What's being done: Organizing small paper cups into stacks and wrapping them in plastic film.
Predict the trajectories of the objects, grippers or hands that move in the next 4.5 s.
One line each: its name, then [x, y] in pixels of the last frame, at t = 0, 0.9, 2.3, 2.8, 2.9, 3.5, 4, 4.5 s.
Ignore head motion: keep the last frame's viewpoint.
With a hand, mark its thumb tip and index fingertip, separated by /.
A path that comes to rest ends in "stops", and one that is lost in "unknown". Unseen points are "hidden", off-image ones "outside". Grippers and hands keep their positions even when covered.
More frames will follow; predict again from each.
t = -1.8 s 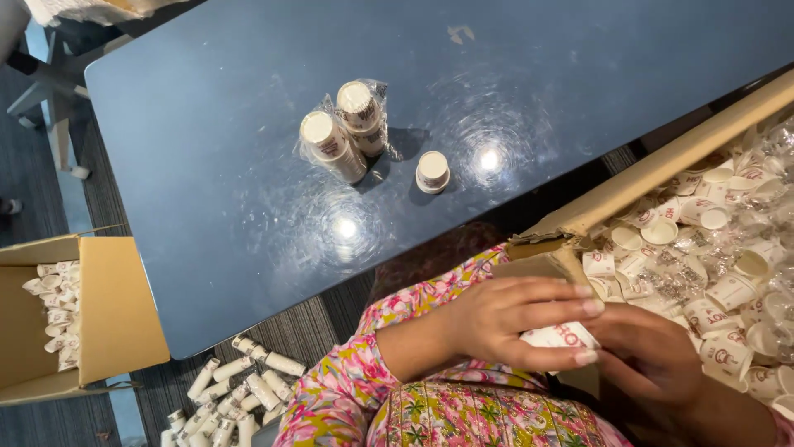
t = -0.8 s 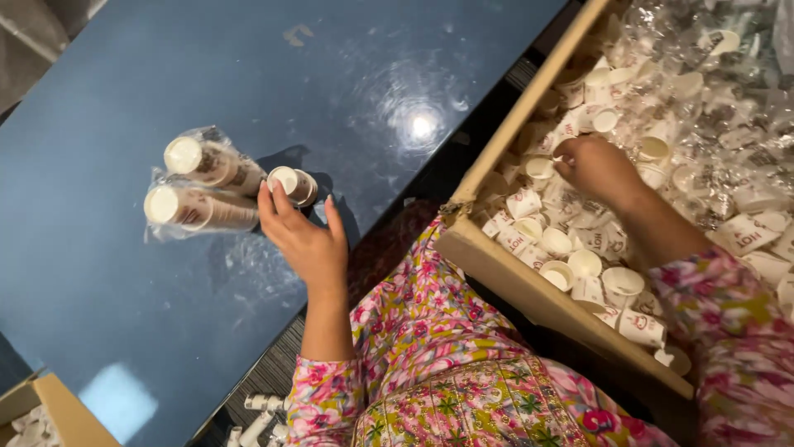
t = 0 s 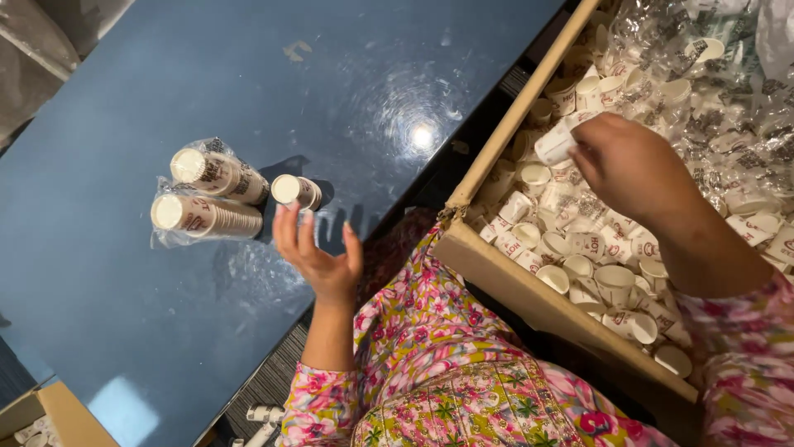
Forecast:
small white paper cup: [564, 139] [291, 199] [276, 208] hidden hidden hidden hidden hidden
small white paper cup: hidden hidden [341, 251] [272, 210] [273, 207] [276, 198] stops
small white paper cup: hidden hidden hidden hidden hidden hidden [572, 104] [320, 272]
left hand: [345, 224]/[311, 214] [315, 202]/[286, 174] [405, 245]/[389, 227] [315, 198]/[276, 198] [324, 198]/[267, 193] [315, 217]/[266, 209] [369, 253]/[314, 246] [357, 260]/[305, 262]
right hand: [565, 163]/[572, 161] [487, 285]/[469, 268] [468, 267]/[453, 216] [473, 259]/[456, 235] [504, 209]/[493, 181] [529, 189]/[535, 182] [575, 147]/[577, 137] [451, 293]/[429, 262]

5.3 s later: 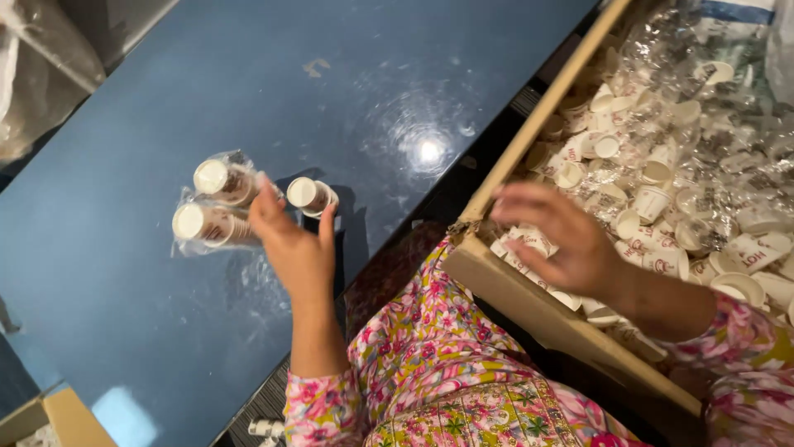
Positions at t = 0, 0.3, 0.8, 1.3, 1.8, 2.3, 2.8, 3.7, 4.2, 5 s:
small white paper cup: hidden [572, 144] [578, 143] [363, 189] [291, 187] [302, 204] [312, 206] hidden hidden hidden
small white paper cup: hidden hidden hidden hidden hidden [572, 148] [270, 209] [280, 196] stops
left hand: [336, 210]/[280, 178] [424, 233]/[372, 204] [523, 227]/[516, 172] [372, 214]/[333, 185] [315, 192]/[284, 155] [328, 211]/[274, 187] [336, 224]/[280, 209] [333, 253]/[292, 241] [531, 196]/[524, 147] [553, 197]/[534, 133]
right hand: [513, 237]/[505, 208] [584, 143]/[576, 135] [587, 139]/[586, 132] [552, 131]/[548, 117] [547, 170]/[553, 161] [574, 158]/[583, 133] [332, 193]/[307, 164] [644, 143]/[647, 111] [556, 160]/[551, 157] [602, 168]/[622, 168]

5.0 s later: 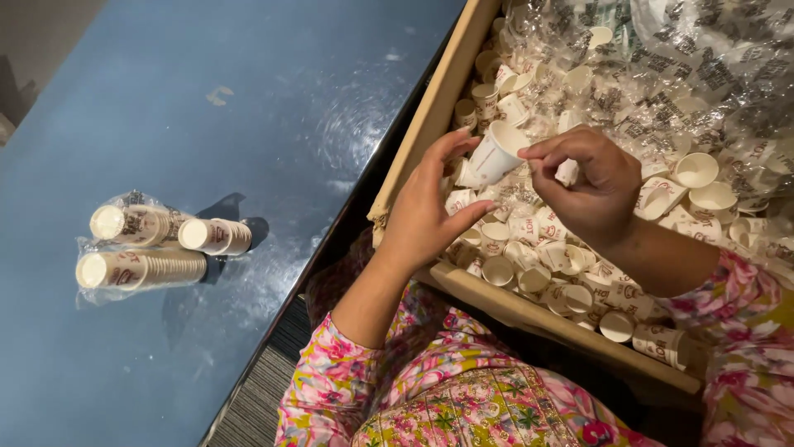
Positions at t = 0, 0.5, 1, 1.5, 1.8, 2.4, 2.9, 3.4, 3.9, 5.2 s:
small white paper cup: [498, 153] [171, 243] [211, 245] [213, 250] [213, 250] [213, 250] hidden hidden hidden hidden
small white paper cup: hidden [475, 189] [489, 187] [489, 182] [492, 192] [312, 243] [203, 252] [213, 232] [213, 232] hidden
left hand: [488, 196]/[458, 138] [197, 249]/[151, 241] [248, 233]/[211, 219] [439, 238]/[410, 195] [490, 227]/[469, 164] [363, 232]/[307, 232] [243, 240]/[193, 235] [266, 231]/[207, 219] [391, 238]/[367, 221] [278, 215]/[219, 223]
right hand: [528, 160]/[545, 159] [476, 199]/[475, 168] [491, 195]/[488, 168] [502, 194]/[493, 157] [507, 216]/[506, 154] [507, 222]/[519, 155] [508, 190]/[505, 143] [503, 180]/[503, 141] [466, 202]/[471, 195] [472, 169]/[476, 145]

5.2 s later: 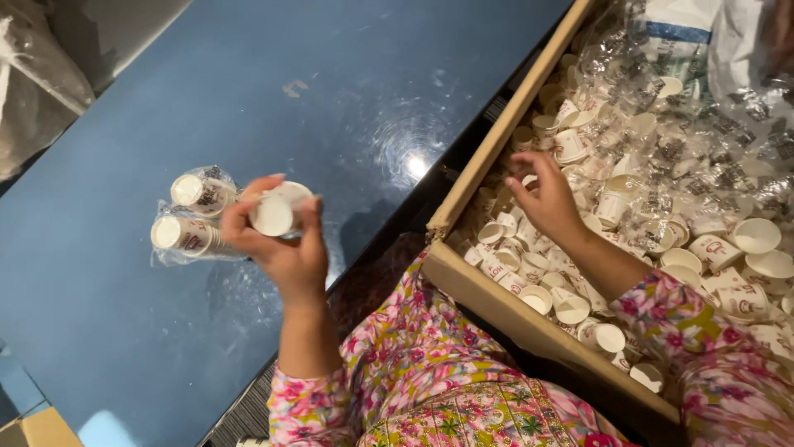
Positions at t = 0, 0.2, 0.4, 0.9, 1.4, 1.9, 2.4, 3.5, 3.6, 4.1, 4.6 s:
unwrapped stack of paper cups: [271, 222] [271, 222] [271, 222] [271, 222] [271, 222] [271, 222] [271, 222] [240, 239] [240, 239] [246, 253] [232, 245]
plastic-wrapped cup stack: [191, 237] [191, 237] [191, 237] [191, 237] [191, 237] [191, 237] [191, 237] [186, 251] [188, 248] [190, 259] [165, 240]
plastic-wrapped cup stack: [205, 195] [205, 195] [205, 195] [205, 195] [205, 195] [205, 195] [205, 195] [205, 195] [205, 195] [215, 212] [205, 207]
small white paper cup: [280, 211] [236, 203] [238, 216] [255, 216] [255, 216] hidden hidden hidden hidden hidden hidden
small white paper cup: hidden hidden hidden [525, 200] [483, 242] [212, 222] [226, 224] [216, 240] [219, 241] [227, 252] [215, 244]
left hand: [320, 200]/[263, 200] [275, 193]/[221, 186] [282, 204]/[240, 190] [315, 223]/[245, 215] [471, 283]/[457, 241] [270, 213]/[216, 190] [279, 217]/[229, 196] [273, 242]/[166, 264] [271, 251]/[163, 260] [161, 261]/[184, 223] [139, 271]/[146, 227]
right hand: [507, 183]/[514, 159] [490, 220]/[500, 201] [493, 227]/[502, 212] [515, 202]/[516, 191] [520, 257]/[525, 253] [477, 294]/[469, 283] [481, 286]/[469, 273] [478, 279]/[465, 263] [469, 275]/[453, 254] [300, 242]/[248, 185] [306, 228]/[269, 174]

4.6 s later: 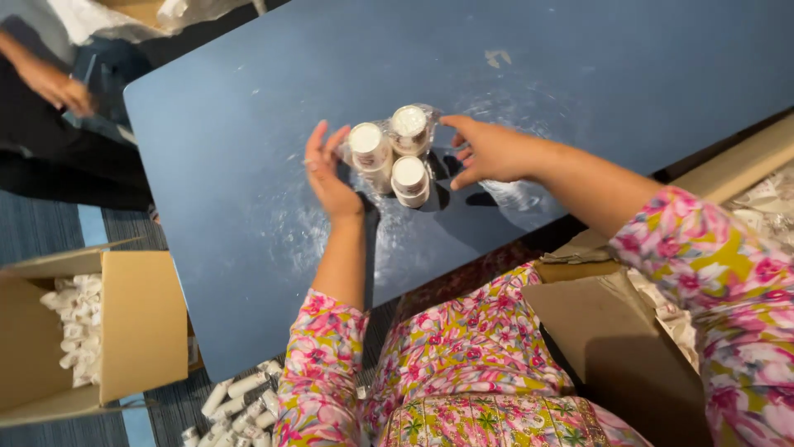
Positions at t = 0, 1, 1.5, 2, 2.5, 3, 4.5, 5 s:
small white paper cup: hidden hidden hidden hidden [675, 205] [689, 236] [381, 172] [381, 172]
small white paper cup: hidden hidden hidden hidden hidden hidden [698, 247] [745, 216]
left hand: [309, 161]/[322, 126] [690, 256]/[706, 213] [693, 261]/[728, 183] [694, 259]/[706, 215] [691, 236]/[691, 208] [693, 270]/[708, 204] [401, 190]/[350, 177] [489, 243]/[475, 224]
right hand: [458, 185]/[444, 122] [662, 209]/[676, 203] [711, 205]/[713, 191] [669, 221]/[670, 213] [662, 221]/[674, 207] [719, 254]/[694, 255] [681, 250]/[694, 230] [743, 232]/[755, 203]

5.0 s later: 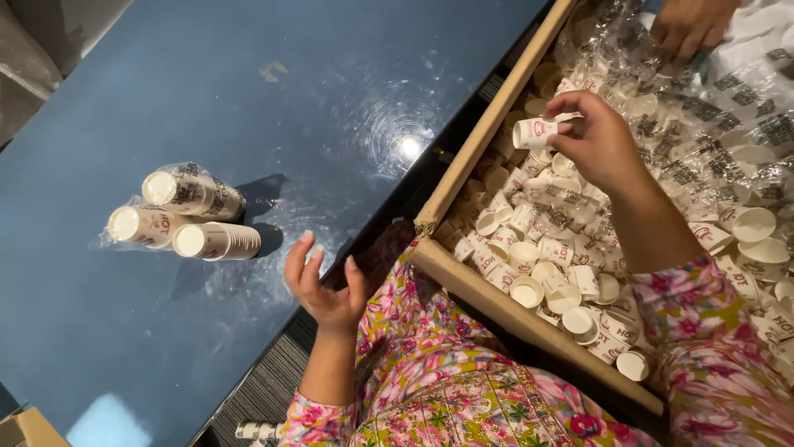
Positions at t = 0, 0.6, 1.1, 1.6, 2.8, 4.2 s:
small white paper cup: [536, 133] [208, 319] [205, 263] [216, 245] [204, 215] hidden
left hand: [345, 258]/[313, 252] [277, 283]/[202, 306] [246, 255]/[185, 250] [264, 246]/[187, 250] [463, 221]/[446, 189] [255, 232]/[190, 218]
right hand: [549, 143]/[545, 115] [464, 294]/[440, 255] [467, 291]/[442, 258] [465, 292]/[440, 261] [503, 162]/[506, 154] [455, 264]/[439, 241]

